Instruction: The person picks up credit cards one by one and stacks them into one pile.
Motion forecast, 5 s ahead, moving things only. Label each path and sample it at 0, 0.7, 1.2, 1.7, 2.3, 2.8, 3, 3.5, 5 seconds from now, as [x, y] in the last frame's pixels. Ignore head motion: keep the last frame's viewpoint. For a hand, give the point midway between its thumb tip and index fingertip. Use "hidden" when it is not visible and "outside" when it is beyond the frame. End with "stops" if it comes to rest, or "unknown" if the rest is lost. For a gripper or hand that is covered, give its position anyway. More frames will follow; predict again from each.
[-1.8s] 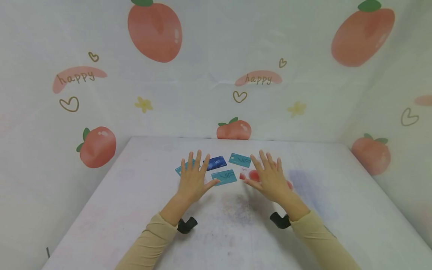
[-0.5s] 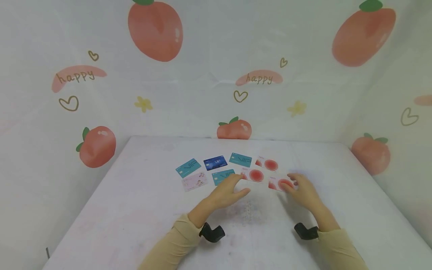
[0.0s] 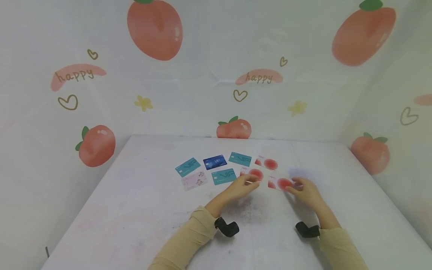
white card with red circles: [281, 183] [281, 184] [281, 183] [281, 185] [276, 181] [271, 180] [268, 180] [262, 179] [241, 186]
left hand: [258, 183] [269, 183] [270, 182] [270, 181] [266, 179] [261, 180] [257, 179] [250, 179] [229, 186]
right hand: [288, 187] [289, 188] [289, 188] [289, 188] [286, 185] [280, 184] [276, 184] [270, 183] [251, 188]

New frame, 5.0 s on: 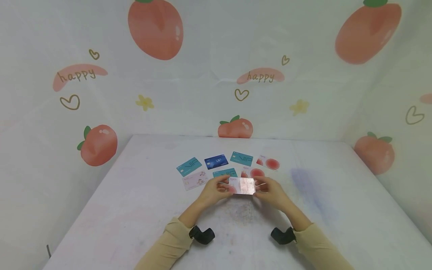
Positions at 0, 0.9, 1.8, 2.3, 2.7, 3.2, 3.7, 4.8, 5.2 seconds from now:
white card with red circles: [242, 186] [235, 191] [235, 195] stops
left hand: [230, 186] [222, 192] [222, 196] [223, 197] [223, 197] [223, 198] [223, 200] [222, 196] [222, 191]
right hand: [252, 188] [245, 193] [245, 196] [245, 197] [246, 198] [245, 199] [245, 199] [247, 195] [249, 191]

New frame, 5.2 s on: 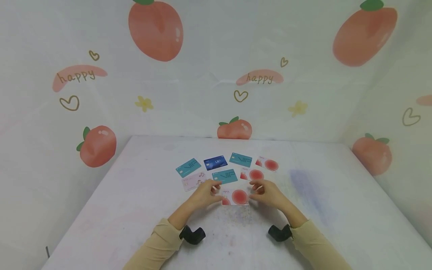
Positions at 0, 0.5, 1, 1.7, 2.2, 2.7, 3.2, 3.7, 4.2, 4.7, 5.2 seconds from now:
left hand: [221, 192] [226, 186] [232, 178] [238, 173] [241, 172] [242, 170] [243, 169] [243, 169] [243, 172] stops
right hand: [248, 192] [254, 187] [261, 181] [262, 178] stops

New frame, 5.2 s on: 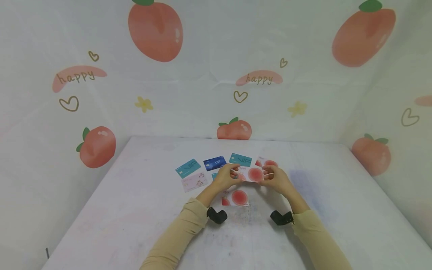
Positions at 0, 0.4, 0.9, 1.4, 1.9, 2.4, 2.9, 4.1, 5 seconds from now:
white card with red circles: [250, 174] [250, 175] [247, 176] [245, 177] [242, 179] [240, 180] [239, 182] [234, 187] [234, 191]
left hand: [240, 173] [239, 175] [236, 177] [234, 178] [231, 180] [229, 181] [227, 183] [223, 189] [223, 193]
right hand: [259, 177] [258, 177] [256, 178] [254, 180] [251, 181] [249, 183] [247, 184] [243, 188] [243, 193]

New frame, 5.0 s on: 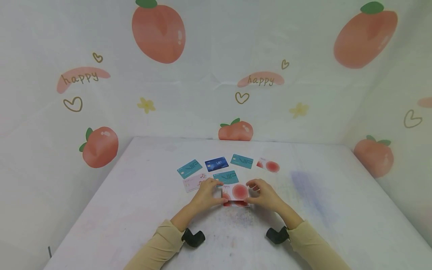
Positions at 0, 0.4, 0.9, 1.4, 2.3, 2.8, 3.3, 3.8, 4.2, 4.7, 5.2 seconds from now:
left hand: [224, 194] [224, 197] [224, 198] [225, 199] [225, 200] [225, 200] [225, 200] [225, 198] [224, 193] [229, 186] [238, 178]
right hand: [244, 194] [245, 196] [244, 198] [244, 199] [244, 201] [244, 201] [244, 201] [244, 200] [246, 196] [252, 187] [263, 180]

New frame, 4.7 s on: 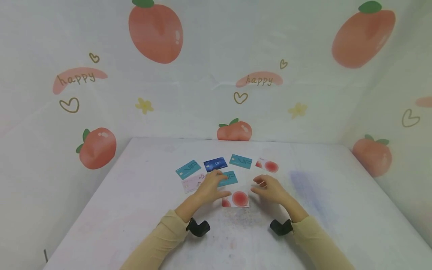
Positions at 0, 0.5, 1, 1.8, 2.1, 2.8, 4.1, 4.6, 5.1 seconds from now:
left hand: [228, 187] [237, 179] [243, 170] [254, 165] [258, 163] [257, 163] [257, 164] [255, 167] [254, 167]
right hand: [251, 188] [262, 180] [273, 175] [278, 169] [278, 168] [276, 169] [276, 166] stops

